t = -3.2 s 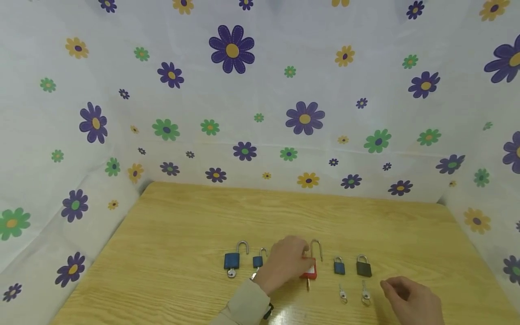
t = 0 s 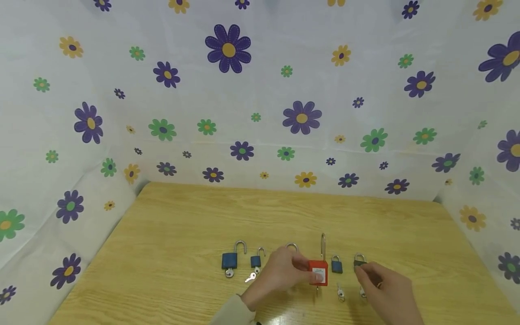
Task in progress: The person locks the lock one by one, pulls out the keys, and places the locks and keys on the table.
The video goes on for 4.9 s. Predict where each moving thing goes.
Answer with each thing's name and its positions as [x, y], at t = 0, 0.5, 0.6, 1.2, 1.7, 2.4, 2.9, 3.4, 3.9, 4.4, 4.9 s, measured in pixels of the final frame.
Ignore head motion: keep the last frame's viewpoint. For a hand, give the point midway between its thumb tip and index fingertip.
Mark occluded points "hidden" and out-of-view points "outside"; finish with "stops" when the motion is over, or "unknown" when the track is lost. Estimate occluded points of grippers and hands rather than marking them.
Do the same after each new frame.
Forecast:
red padlock: [318, 273] [316, 274] [316, 275] [318, 275] [315, 273] [313, 267] [312, 259] stops
large silver key: [317, 292] [313, 292] [314, 293] [315, 293] [312, 289] [312, 283] [316, 280] [314, 282] [314, 283] [318, 279] [319, 280]
left hand: [307, 266] [305, 267] [306, 268] [306, 268] [305, 265] [303, 258] [302, 252] stops
right hand: [340, 262] [315, 235] [312, 233] [310, 235] [309, 236] [310, 237] [306, 267] [299, 273] [298, 275] [302, 272] [306, 276]

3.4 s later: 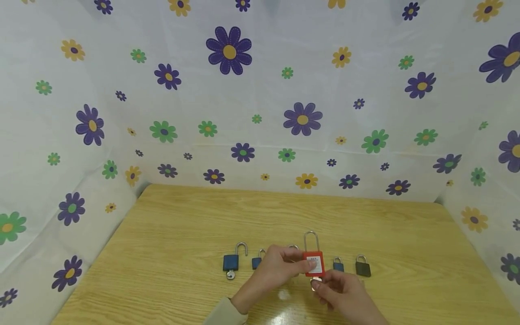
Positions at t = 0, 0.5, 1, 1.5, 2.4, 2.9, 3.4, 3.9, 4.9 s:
red padlock: [314, 264] [314, 263] [314, 260] [314, 260] [304, 251] [288, 242] [289, 244] [288, 245] [297, 254]
large silver key: [315, 283] [315, 284] [319, 280] [320, 282] [320, 284] [316, 291] [314, 292] [314, 295] [316, 296]
left hand: [303, 255] [303, 254] [302, 253] [303, 252] [294, 245] [280, 236] [279, 238] [279, 239] [287, 245]
right hand: [301, 275] [300, 277] [304, 274] [308, 278] [308, 278] [305, 293] [307, 288] [306, 291] [316, 285]

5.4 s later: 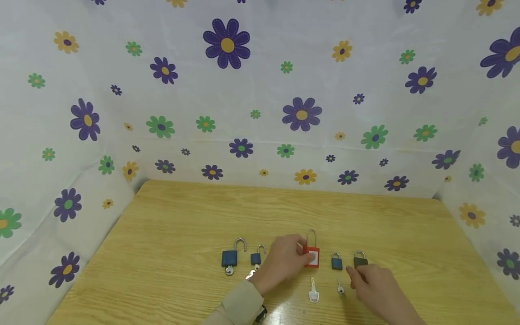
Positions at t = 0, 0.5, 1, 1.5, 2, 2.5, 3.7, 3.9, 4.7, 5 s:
brass padlock: [280, 261] [280, 261] [280, 261] [280, 261] [283, 261] [284, 262] [291, 256] [293, 257] [302, 264] [303, 265]
silver key with ring: [278, 275] [278, 275] [278, 275] [278, 275] [279, 276] [280, 277] [289, 270] [291, 271] [299, 279] [300, 281]
left hand: [300, 248] [298, 254] [294, 249] [270, 256] [271, 261] [272, 260] [280, 250] [283, 250] [292, 260] [293, 261]
right hand: [336, 273] [337, 274] [340, 276] [338, 277] [338, 278] [339, 280] [319, 262] [311, 247] [295, 233] [292, 235]

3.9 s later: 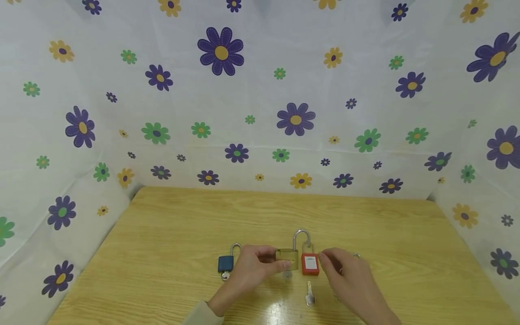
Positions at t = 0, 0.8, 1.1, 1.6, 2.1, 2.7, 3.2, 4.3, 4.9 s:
brass padlock: [287, 259] [296, 267] [297, 268] [297, 269] [296, 270] [292, 268] [295, 270] stops
silver key with ring: [288, 274] [295, 283] [296, 284] [296, 285] [295, 285] [292, 283] [293, 286] [294, 287] [295, 291]
left hand: [279, 254] [288, 264] [289, 265] [289, 265] [287, 265] [284, 261] [286, 264] stops
right hand: [307, 251] [291, 237] [288, 239] [288, 239] [287, 244] [288, 254] [289, 256] [286, 259] [288, 261]

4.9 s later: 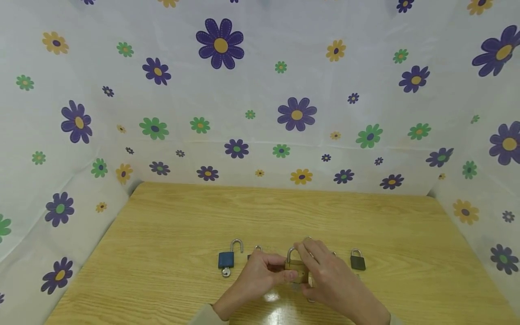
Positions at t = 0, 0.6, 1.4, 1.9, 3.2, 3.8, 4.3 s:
brass padlock: [297, 272] [298, 274] [291, 266] [285, 255] stops
silver key with ring: [296, 287] [298, 289] [291, 283] [289, 272] [290, 271] stops
left hand: [289, 264] [290, 266] [282, 261] [277, 248] stops
right hand: [289, 257] [289, 261] [286, 253] [281, 266] [279, 265] stops

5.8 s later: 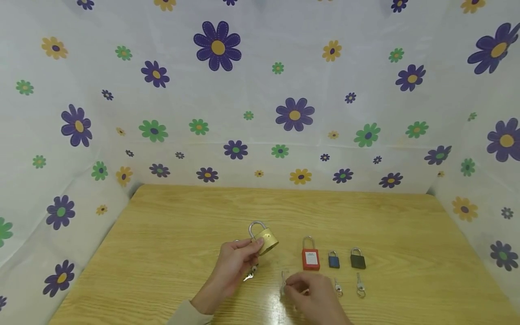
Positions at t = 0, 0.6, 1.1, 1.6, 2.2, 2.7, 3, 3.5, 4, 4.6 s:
brass padlock: [266, 241] [266, 243] [266, 243] [267, 244] [266, 244] [266, 244] [269, 246] [278, 256] [279, 258] [283, 260]
silver key with ring: [284, 283] [280, 294] [280, 297] [278, 297] [275, 297] [277, 302] stops
left hand: [256, 237] [256, 238] [257, 238] [256, 239] [256, 239] [257, 240] [261, 239] [271, 249] [266, 255] [268, 253]

